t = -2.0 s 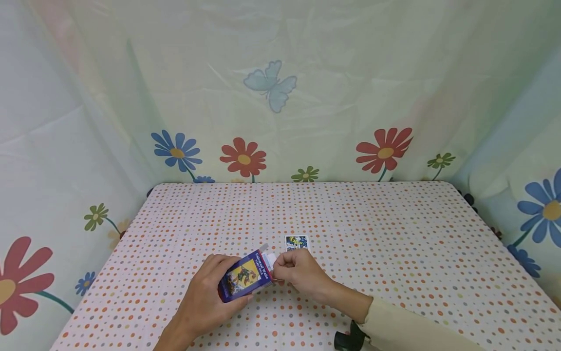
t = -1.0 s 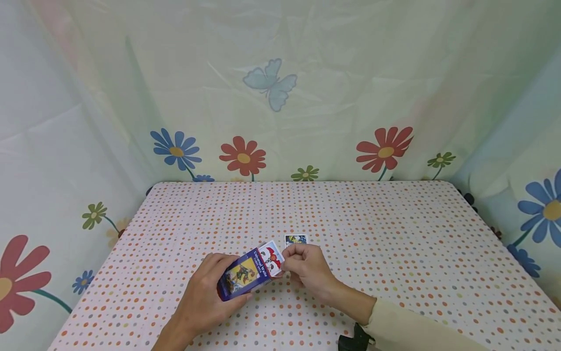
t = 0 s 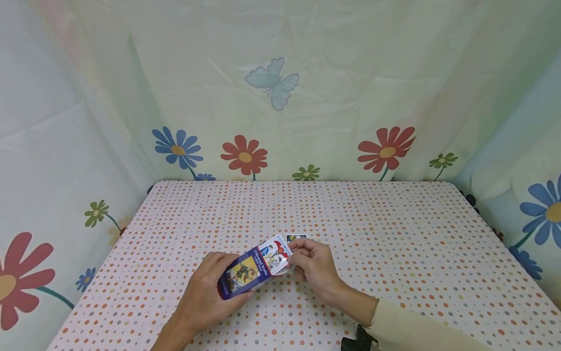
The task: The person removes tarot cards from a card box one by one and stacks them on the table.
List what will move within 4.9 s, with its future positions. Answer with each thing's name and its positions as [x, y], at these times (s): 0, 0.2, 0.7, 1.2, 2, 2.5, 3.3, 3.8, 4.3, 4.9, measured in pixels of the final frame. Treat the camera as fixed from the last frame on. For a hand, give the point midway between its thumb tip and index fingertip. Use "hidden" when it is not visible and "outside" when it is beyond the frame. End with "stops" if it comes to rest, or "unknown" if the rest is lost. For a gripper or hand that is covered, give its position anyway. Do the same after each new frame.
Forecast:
tarot card with red wings and two figures: [273, 256] [275, 256] [278, 253] [279, 252] [285, 248] [292, 247] [300, 246] [300, 249] [302, 254] [298, 253]
right hand: [302, 255] [302, 253] [306, 249] [307, 245] [315, 236] [318, 231] [320, 227] [319, 229] stops

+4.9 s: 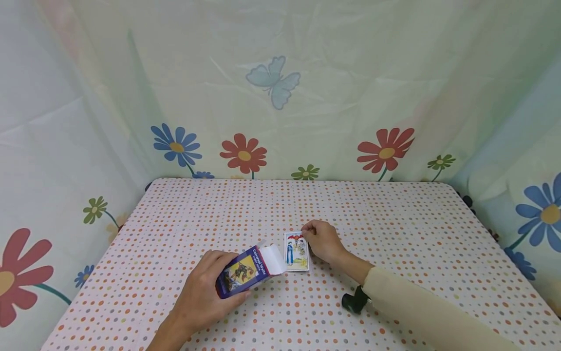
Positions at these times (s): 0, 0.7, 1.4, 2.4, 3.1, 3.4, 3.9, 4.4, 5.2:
right hand: [315, 231] [314, 231] [312, 235] [312, 229] [295, 247] [285, 256] [279, 265] [280, 267] [287, 265]

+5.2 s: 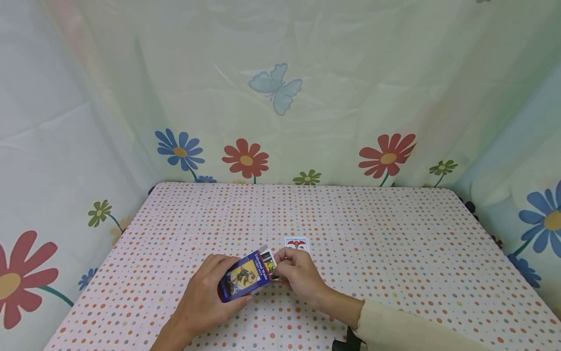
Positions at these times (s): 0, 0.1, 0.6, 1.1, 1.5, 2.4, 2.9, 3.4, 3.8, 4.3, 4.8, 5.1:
dark tarot card with yellow pentacles: [267, 264] [269, 263] [270, 262] [271, 260] [273, 258] [275, 255] [275, 254] [280, 251] [281, 250] [287, 247] [293, 247] [296, 250]
right hand: [288, 269] [290, 267] [292, 264] [295, 256] [297, 253] [302, 249] [303, 247] [307, 238] [307, 234] [315, 230] stops

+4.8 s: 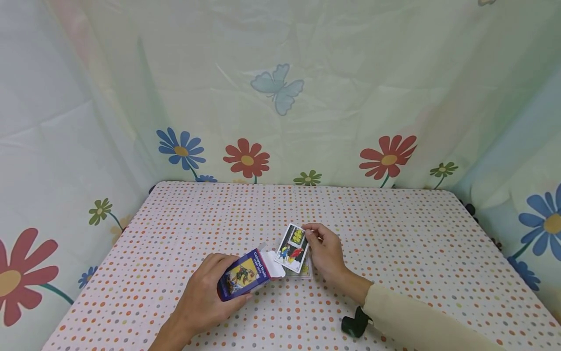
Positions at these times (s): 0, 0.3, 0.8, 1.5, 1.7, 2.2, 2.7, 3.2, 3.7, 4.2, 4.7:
right hand: [317, 229] [317, 230] [315, 232] [314, 236] [313, 236] [314, 239] [316, 240] [318, 238] [318, 232] [307, 244] [290, 254]

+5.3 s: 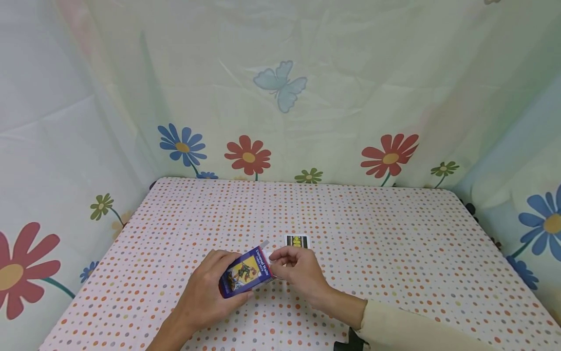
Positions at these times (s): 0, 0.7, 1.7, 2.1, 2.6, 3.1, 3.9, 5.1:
tarot card with black-cloaked figure: hidden [271, 260] [274, 256] [277, 254] [281, 251] [281, 250] [295, 247] [301, 254]
right hand: [283, 265] [286, 264] [299, 252] [302, 249] [306, 242] [308, 238] [319, 231] [314, 233]

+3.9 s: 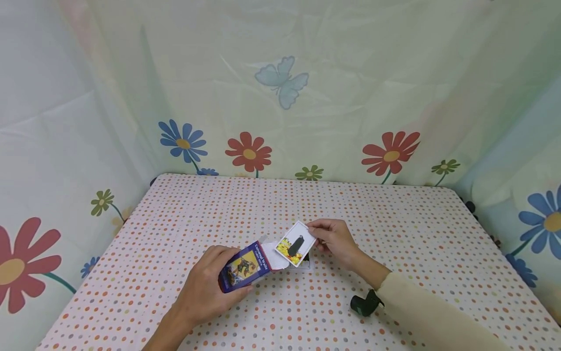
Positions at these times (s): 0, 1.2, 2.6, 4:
right hand: [319, 229] [314, 231] [319, 224] [282, 258]

